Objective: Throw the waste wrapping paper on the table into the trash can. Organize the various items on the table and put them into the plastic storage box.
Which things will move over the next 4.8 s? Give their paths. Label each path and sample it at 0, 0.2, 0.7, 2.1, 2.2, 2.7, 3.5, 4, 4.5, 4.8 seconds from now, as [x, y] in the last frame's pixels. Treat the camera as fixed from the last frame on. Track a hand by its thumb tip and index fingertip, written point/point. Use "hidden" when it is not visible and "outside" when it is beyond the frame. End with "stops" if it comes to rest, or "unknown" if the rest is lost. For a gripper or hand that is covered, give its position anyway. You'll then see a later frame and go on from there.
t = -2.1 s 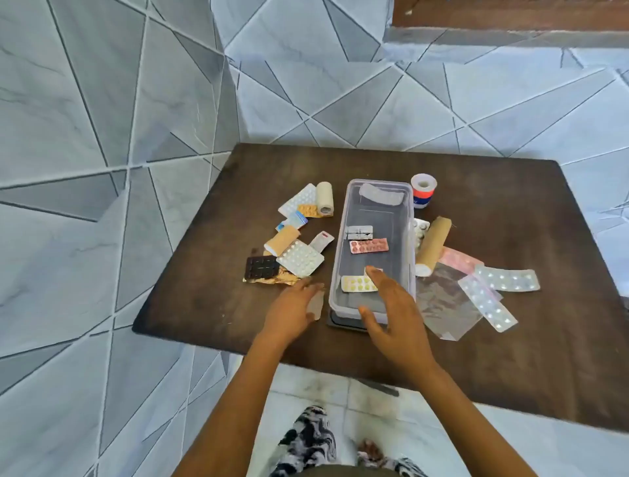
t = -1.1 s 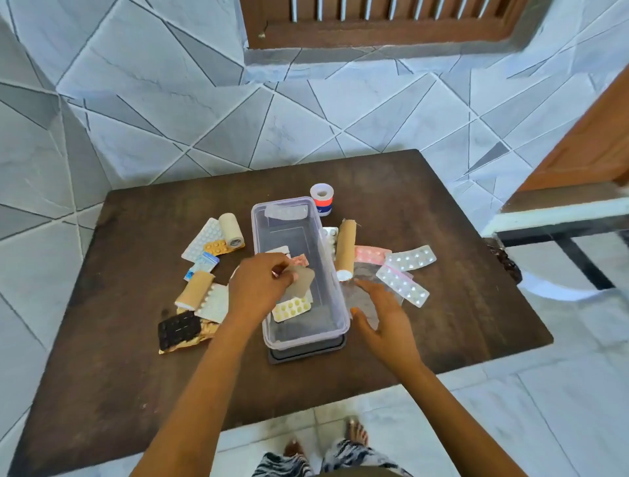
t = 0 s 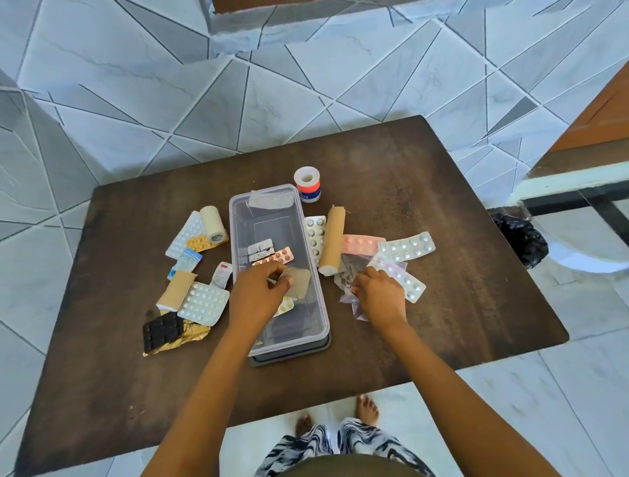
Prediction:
beige paper scrap: [297, 282] [294, 280] [374, 277] [617, 176] [597, 179] [502, 236] hidden hidden hidden hidden
clear plastic wrapper: [351, 283] [358, 287] [444, 293] outside [621, 184] [520, 235] [488, 249] [488, 249] hidden hidden
left hand: [290, 275]/[286, 270] [286, 273]/[283, 268] [368, 269]/[361, 257] [599, 178]/[609, 168] [582, 184]/[598, 176] [503, 237]/[505, 239] [516, 227]/[504, 222] [615, 167]/[593, 154] outside outside
right hand: [358, 289]/[361, 292] [367, 274]/[368, 272] [451, 284]/[445, 268] outside [628, 189]/[624, 189] [530, 233]/[524, 238] [533, 225]/[527, 219] outside outside outside/[621, 223]

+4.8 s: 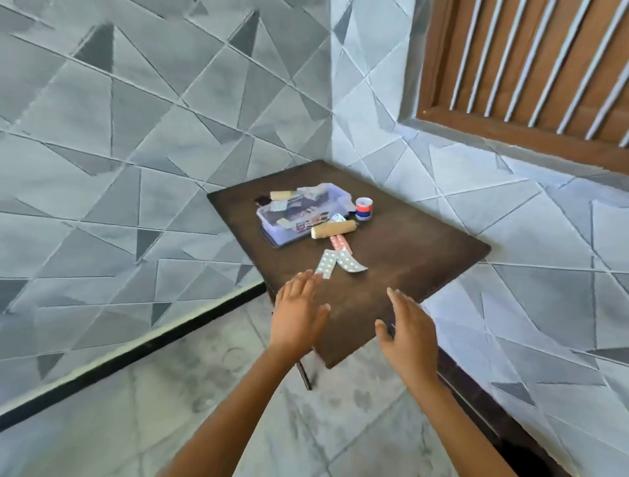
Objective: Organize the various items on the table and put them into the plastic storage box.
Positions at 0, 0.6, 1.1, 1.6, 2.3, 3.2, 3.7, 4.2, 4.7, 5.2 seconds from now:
short tan bandage roll: [281, 195] [281, 195] [281, 195] [281, 195] [287, 194] [278, 223] [271, 224] stops
long tan bandage roll: [333, 229] [333, 229] [333, 229] [333, 229] [336, 225] [293, 216] [288, 221] [292, 221] [284, 217] [284, 217]
left hand: [327, 304]/[319, 273] [244, 240]/[243, 220] [246, 206]/[249, 194] [259, 187]/[267, 180] [283, 196]/[291, 188] [274, 219]/[285, 221] [275, 218]/[277, 225] [276, 219]/[279, 225] [282, 196]/[287, 198] [280, 205]/[292, 202]
right hand: [378, 325]/[389, 295] [281, 255]/[295, 233] [273, 216]/[288, 203] [273, 195]/[287, 189] [327, 222]/[337, 227] [289, 213]/[302, 204] [269, 222]/[289, 220] [257, 226]/[289, 219] [276, 201]/[291, 205] [319, 262]/[337, 260]

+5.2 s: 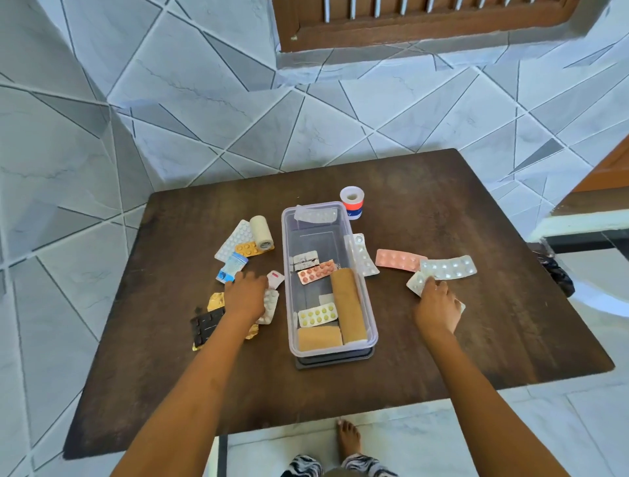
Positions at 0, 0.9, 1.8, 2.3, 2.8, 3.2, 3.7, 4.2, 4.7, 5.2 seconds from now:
wide pale green blister pack: [267, 305] [314, 291] [313, 302] stops
silver blister strip: [429, 291] [397, 246] [332, 253] [332, 256] stops
pink blister strip: [400, 261] [400, 261] [400, 261] [400, 261] [416, 259] [407, 220] [303, 250] [309, 273] [303, 266] [301, 270]
curved silver blister strip: [449, 268] [449, 268] [449, 268] [449, 268] [441, 266] [452, 263] [323, 236] [320, 246] [300, 231] [303, 228]
left hand: [260, 303]/[265, 280] [305, 282]/[306, 261] [285, 261]/[284, 251] [356, 240]/[357, 235] [405, 259]/[408, 243] [399, 213]/[393, 214] [297, 240]/[294, 225] [300, 256]/[302, 250] [299, 250]/[296, 248] [294, 234]/[294, 230]
right hand: [425, 303]/[436, 279] [395, 238]/[404, 231] [331, 251]/[333, 239] [409, 252]/[403, 237] [442, 271]/[451, 256] [443, 256]/[451, 246] [327, 228]/[321, 227] [324, 241]/[318, 231] [305, 231]/[291, 218] [315, 234]/[308, 221]

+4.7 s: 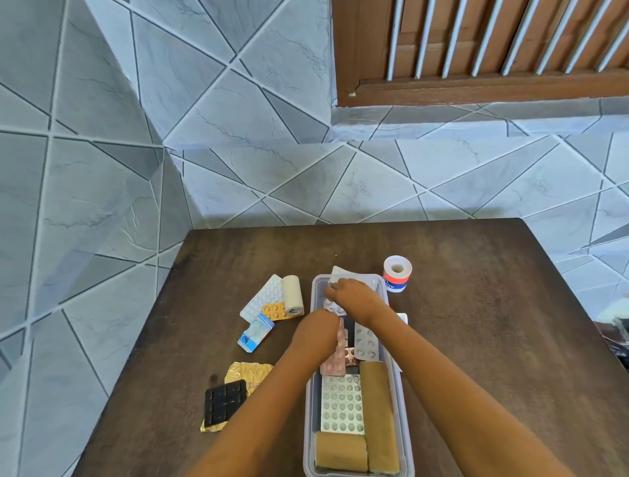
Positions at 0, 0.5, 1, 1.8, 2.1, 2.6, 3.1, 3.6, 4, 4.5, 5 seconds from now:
curved silver blister strip: [335, 305] [339, 306] [360, 305] [343, 303] hidden hidden hidden hidden hidden hidden hidden
silver blister pack with large pills: [402, 320] [402, 320] [402, 344] [351, 306] [349, 313] [344, 313] [344, 313] hidden hidden hidden hidden
black blister pack: [225, 402] [225, 402] [225, 402] [225, 402] [225, 402] [230, 398] [228, 398] [323, 323] [331, 338] [337, 373] [340, 405]
gold foil pill pack: [247, 379] [247, 379] [247, 379] [247, 379] [247, 379] [248, 399] [259, 394] [361, 313] [346, 316] [348, 320] [348, 323]
left hand: [332, 329]/[329, 323] [328, 311]/[328, 303] [345, 317]/[350, 306] [334, 319]/[335, 304] [336, 316]/[340, 300] [219, 423]/[219, 382] [205, 396]/[208, 391] [304, 322]/[307, 314] [314, 333]/[320, 325] [327, 363]/[330, 349] [329, 372]/[328, 367]
right hand: [341, 303]/[326, 286] [352, 312]/[345, 294] [398, 330]/[395, 303] [363, 304]/[359, 291] [356, 328]/[361, 303] [247, 399]/[246, 363] [246, 370]/[256, 371] [376, 324]/[382, 296] [368, 315]/[358, 290] [362, 340]/[359, 319] [363, 336]/[357, 321]

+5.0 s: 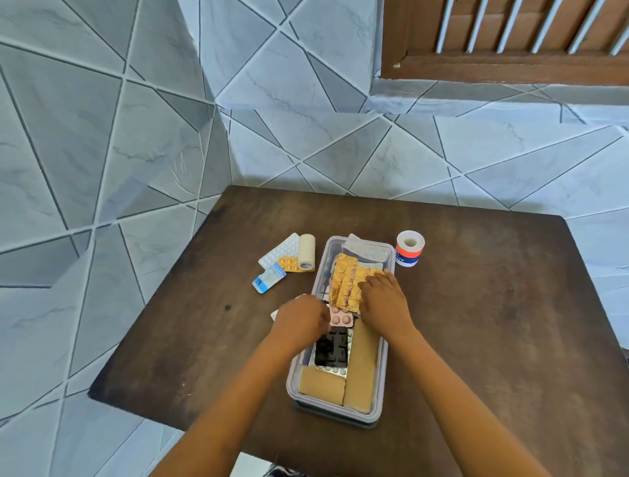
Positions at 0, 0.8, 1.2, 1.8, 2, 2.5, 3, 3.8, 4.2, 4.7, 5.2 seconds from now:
white strip with red label: [275, 315] [340, 307] [342, 322] stops
blue and white medicine packet: [269, 278] [269, 278] [269, 278] [272, 273] [271, 273] [309, 287] [340, 341] [339, 349] stops
cream gauze roll: [307, 252] [307, 252] [307, 252] [304, 236] [302, 237] [353, 259] [358, 304] [318, 342] stops
white blister pack: [279, 251] [279, 251] [279, 251] [279, 251] [279, 251] [279, 251] [279, 251] [279, 251] [284, 250] [283, 255] [314, 245]
small orange blister strip: [290, 265] [290, 265] [290, 265] [290, 265] [290, 265] [290, 265] [290, 265] [290, 265] [289, 262] [292, 263] [366, 261]
left hand: [323, 317]/[323, 314] [331, 304]/[329, 304] [316, 285]/[319, 274] [266, 283]/[263, 268] [262, 276]/[265, 268] [300, 284]/[304, 271] [324, 325]/[336, 317] [279, 284]/[287, 281] [267, 258]/[267, 246] [279, 271]/[271, 252] [303, 241]/[303, 222]
right hand: [361, 295]/[359, 282] [378, 307]/[388, 277] [363, 297]/[377, 272] [292, 252]/[299, 227] [294, 251]/[301, 226] [345, 267]/[365, 241] [350, 311]/[368, 287] [323, 312]/[333, 308] [288, 258]/[288, 246] [293, 256]/[299, 243] [363, 248]/[374, 238]

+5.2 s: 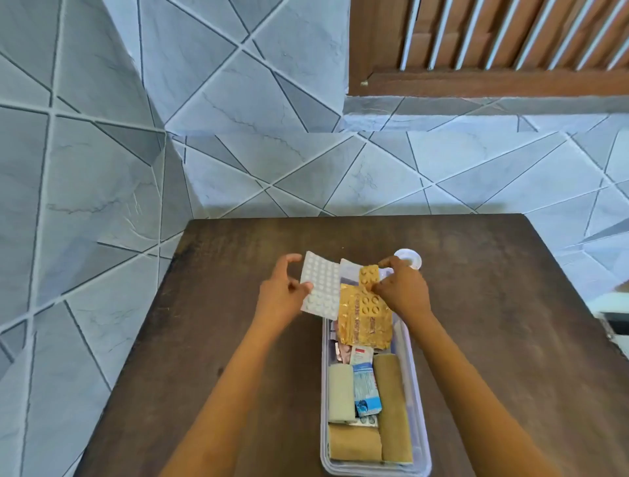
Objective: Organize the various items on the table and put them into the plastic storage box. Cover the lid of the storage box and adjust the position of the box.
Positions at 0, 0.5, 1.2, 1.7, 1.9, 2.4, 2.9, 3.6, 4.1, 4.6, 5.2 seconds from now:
white blister pack: [320, 285] [349, 305] [345, 309] stops
small orange blister strip: [370, 289] [366, 313] [373, 317] stops
silver-white blister strip: [351, 269] [351, 269] [351, 269] [366, 275] [368, 268] [346, 273] [354, 322] [343, 327] stops
red, white and blue tape roll: [408, 261] [408, 261] [408, 261] [402, 264] [410, 263] [405, 283] [377, 295] [358, 295] stops
clear plastic storage box: [371, 366] [371, 366] [371, 366] [371, 366] [371, 366] [371, 366] [371, 366] [371, 368] [356, 369] [273, 387] [366, 377]
dark grey box lid: outside outside outside outside outside outside outside outside outside outside [443, 381]
left hand: [307, 283]/[302, 260] [350, 311]/[346, 298] [348, 269]/[348, 267] [357, 268]/[350, 258] [353, 265]/[347, 262] [337, 284]/[333, 267] [345, 340]/[337, 336] [332, 320]/[329, 301] [311, 346]/[314, 332] [240, 361]/[237, 355] [326, 361]/[320, 344]
right hand: [371, 279]/[378, 266] [373, 305]/[370, 296] [391, 289]/[391, 269] [396, 270]/[405, 242] [402, 265]/[415, 243] [392, 294]/[419, 274] [376, 333]/[385, 322] [398, 340]/[413, 305] [392, 366]/[396, 338] [312, 385]/[317, 353] [415, 371]/[426, 356]

